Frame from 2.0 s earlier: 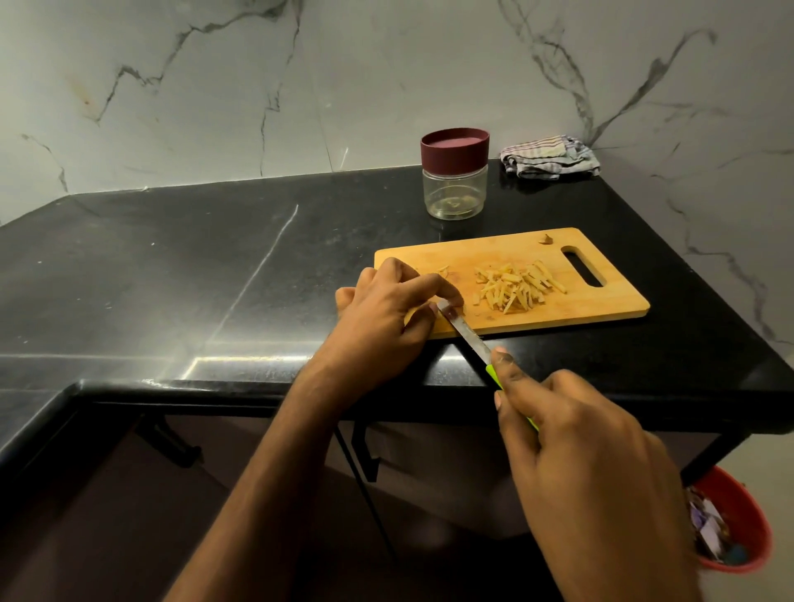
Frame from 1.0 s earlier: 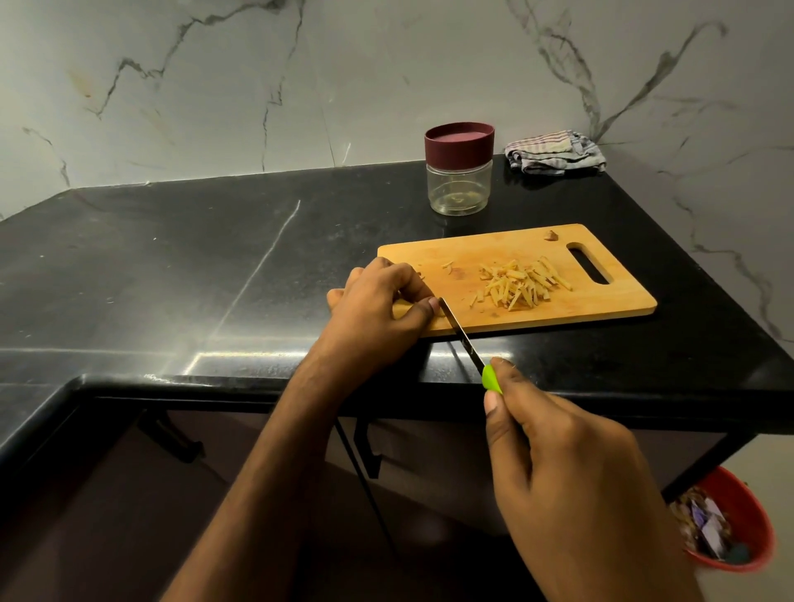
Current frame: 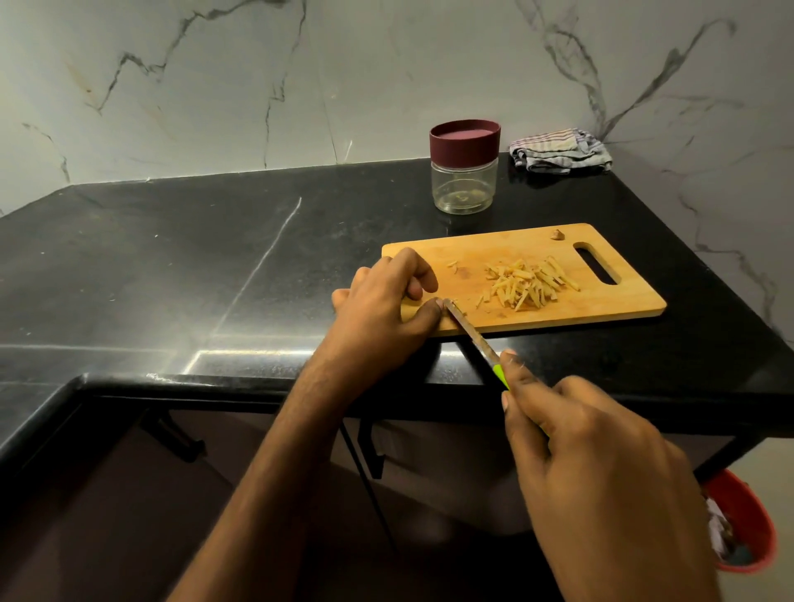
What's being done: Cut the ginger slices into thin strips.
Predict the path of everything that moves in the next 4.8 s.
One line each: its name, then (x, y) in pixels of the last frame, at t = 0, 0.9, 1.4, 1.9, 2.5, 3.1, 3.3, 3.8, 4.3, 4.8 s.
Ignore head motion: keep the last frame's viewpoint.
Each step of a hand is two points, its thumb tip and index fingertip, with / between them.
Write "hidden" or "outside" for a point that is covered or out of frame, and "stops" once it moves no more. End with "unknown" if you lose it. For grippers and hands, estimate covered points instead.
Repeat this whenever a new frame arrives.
green-handled knife: (493, 360) (485, 366) (473, 356) (493, 362) (494, 358) (483, 366) (482, 366) (474, 361) (498, 362) (491, 350)
left hand: (443, 297)/(436, 293) (443, 301)/(439, 309) (447, 301)/(438, 312) (446, 301)/(442, 291) (442, 303)/(446, 282) (441, 299)/(438, 304) (443, 300)/(437, 306) (444, 298)/(438, 307) (436, 295)/(454, 295) (427, 291)/(448, 269)
right hand: (491, 394)/(480, 321) (486, 399)/(482, 363) (465, 385)/(468, 356) (489, 413)/(482, 348) (497, 402)/(493, 353) (483, 398)/(483, 359) (481, 400)/(481, 359) (471, 393)/(468, 368) (496, 390)/(499, 311) (497, 392)/(493, 339)

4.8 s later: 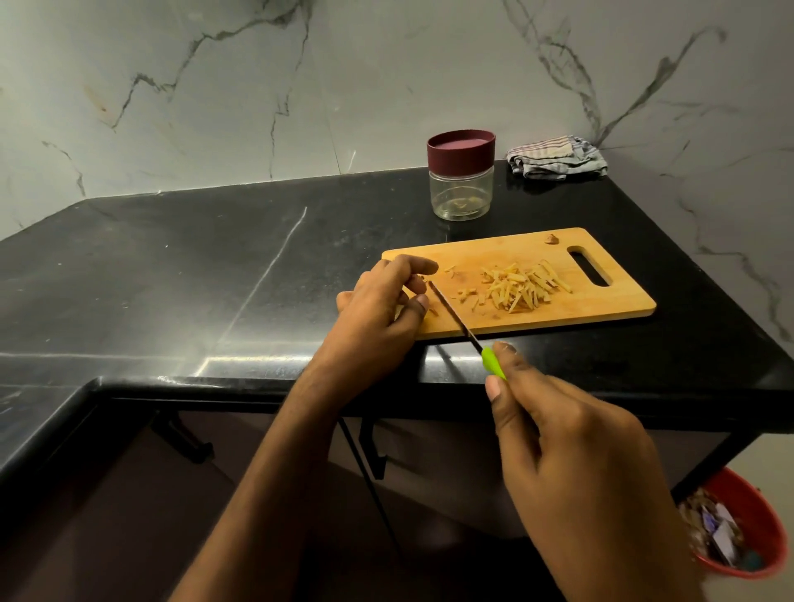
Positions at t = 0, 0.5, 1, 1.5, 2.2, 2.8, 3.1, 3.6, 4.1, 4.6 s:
green-handled knife: (481, 349) (524, 328) (534, 307) (491, 296) (493, 299) (496, 333) (485, 342) (478, 346) (475, 339) (491, 343)
small ginger slice: hidden hidden hidden (418, 280) (418, 280) (439, 298) (441, 302) (441, 302) hidden hidden
left hand: (424, 294)/(443, 273) (433, 298)/(437, 278) (440, 299)/(435, 276) (420, 281)/(410, 261) (403, 261)/(406, 267) (436, 287)/(427, 287) (440, 290)/(442, 290) (440, 295)/(428, 304) (442, 297)/(429, 308) (444, 298)/(443, 296)
right hand: (487, 388)/(485, 339) (530, 341)/(522, 325) (539, 337)/(541, 298) (503, 310)/(503, 285) (506, 310)/(506, 286) (504, 361)/(500, 313) (493, 377)/(491, 325) (482, 388)/(482, 326) (482, 386)/(478, 321) (498, 398)/(491, 334)

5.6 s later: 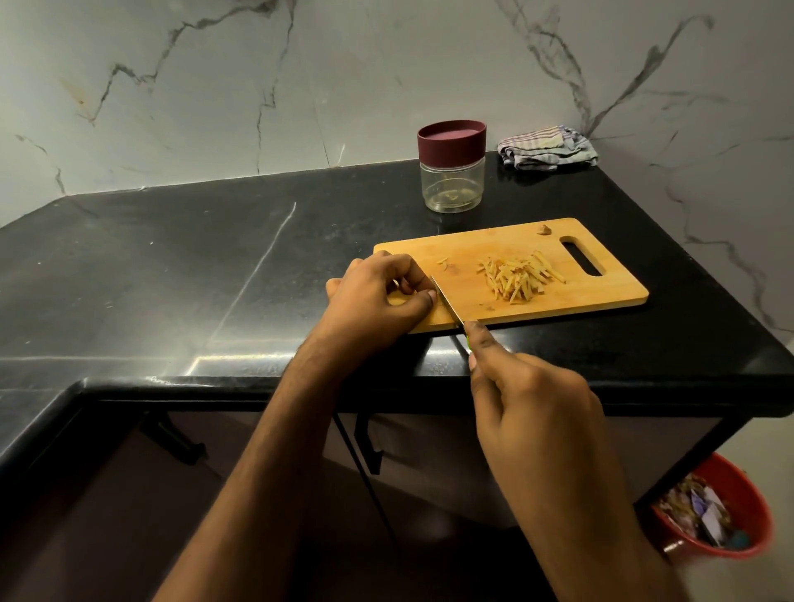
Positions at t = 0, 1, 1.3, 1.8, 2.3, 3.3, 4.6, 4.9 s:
green-handled knife: (464, 329) (484, 334) (476, 339) (470, 335) (485, 339) (482, 342) (457, 338) (474, 342)
left hand: (437, 290)/(430, 297) (438, 289)/(437, 276) (434, 292)/(427, 299) (433, 291)/(426, 300) (437, 291)/(441, 287) (436, 290)/(429, 295) (439, 291)/(438, 287) (435, 292)/(428, 296)
right hand: (465, 379)/(466, 321) (495, 378)/(488, 326) (478, 383)/(479, 327) (471, 375)/(472, 320) (490, 397)/(484, 335) (487, 378)/(484, 329) (455, 397)/(457, 335) (475, 398)/(468, 338)

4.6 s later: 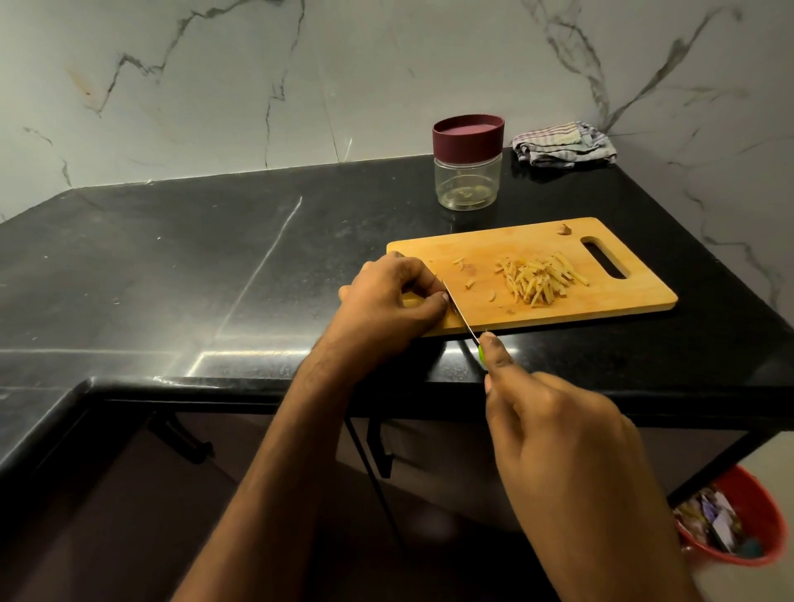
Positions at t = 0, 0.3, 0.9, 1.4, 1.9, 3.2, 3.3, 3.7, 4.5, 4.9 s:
green-handled knife: (478, 343) (498, 348) (496, 348) (529, 323) (489, 351) (500, 358) (503, 349) (512, 346) (508, 348) (493, 344)
left hand: (457, 292)/(457, 288) (452, 293)/(445, 297) (455, 294)/(446, 299) (452, 294)/(445, 298) (445, 300)/(443, 301) (449, 298)/(449, 301) (450, 297)/(450, 299) (456, 287)/(484, 287) (445, 294)/(496, 294) (430, 275)/(452, 258)
right hand: (476, 405)/(478, 340) (499, 407)/(490, 344) (503, 390)/(498, 338) (532, 373)/(532, 312) (491, 392)/(488, 337) (507, 414)/(497, 354) (504, 403)/(493, 336) (514, 402)/(511, 338) (512, 410)/(510, 342) (502, 390)/(494, 332)

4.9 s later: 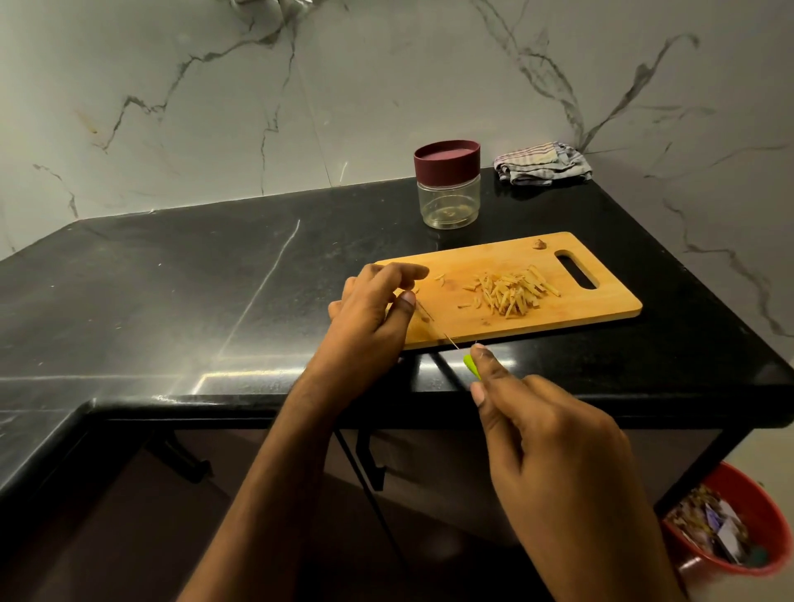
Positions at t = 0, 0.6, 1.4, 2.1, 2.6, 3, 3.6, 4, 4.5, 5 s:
green-handled knife: (463, 354) (512, 322) (481, 350) (462, 357) (462, 366) (472, 355) (465, 351) (458, 356) (455, 353) (476, 359)
left hand: (410, 292)/(430, 275) (417, 293)/(404, 265) (406, 289)/(412, 292) (429, 304)/(418, 312) (426, 304)/(418, 311) (426, 302)/(446, 295) (416, 299)/(417, 301) (424, 302)/(421, 306) (427, 301)/(422, 309) (413, 298)/(421, 303)
right hand: (470, 396)/(465, 342) (514, 359)/(515, 314) (489, 382)/(485, 342) (467, 390)/(465, 348) (476, 410)/(468, 360) (476, 414)/(473, 352) (469, 392)/(467, 344) (463, 388)/(462, 348) (458, 377)/(455, 347) (483, 408)/(474, 345)

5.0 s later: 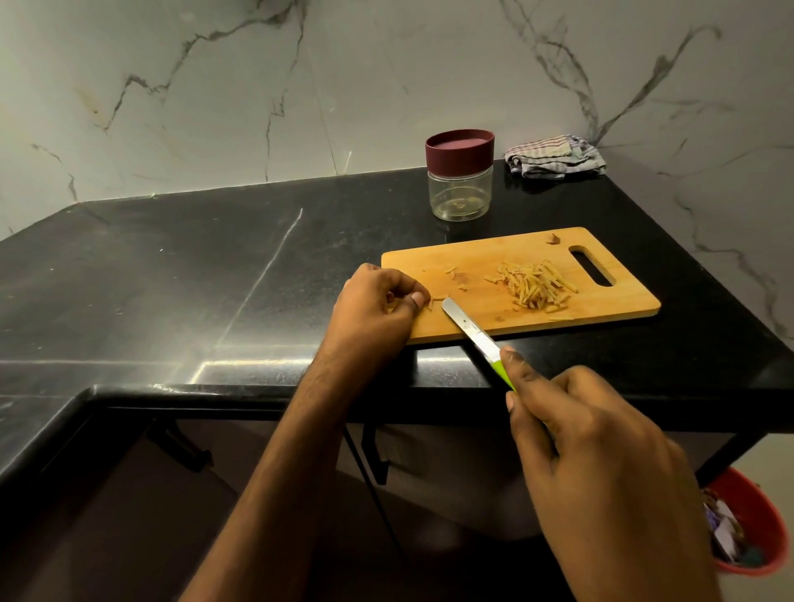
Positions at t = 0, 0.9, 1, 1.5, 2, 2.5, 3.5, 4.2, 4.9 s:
green-handled knife: (493, 355) (481, 341) (498, 334) (461, 340) (513, 323) (470, 304) (604, 302) (537, 284) (565, 279)
pile of ginger strips: (536, 285) (536, 285) (536, 285) (536, 285) (536, 285) (536, 285) (536, 285) (498, 291) (492, 288)
left hand: (423, 290)/(432, 296) (433, 292)/(432, 298) (432, 292)/(431, 298) (399, 270)/(414, 274) (430, 278)/(424, 273) (428, 283)/(419, 261) (497, 324)/(448, 262) (500, 325)/(446, 265) (491, 320)/(447, 270)
right hand: (499, 407)/(490, 341) (487, 375)/(488, 337) (501, 370)/(506, 333) (465, 376)/(464, 331) (515, 347)/(519, 286) (471, 315)/(477, 266) (619, 312)/(620, 264) (543, 315)/(548, 261) (576, 296)/(577, 259)

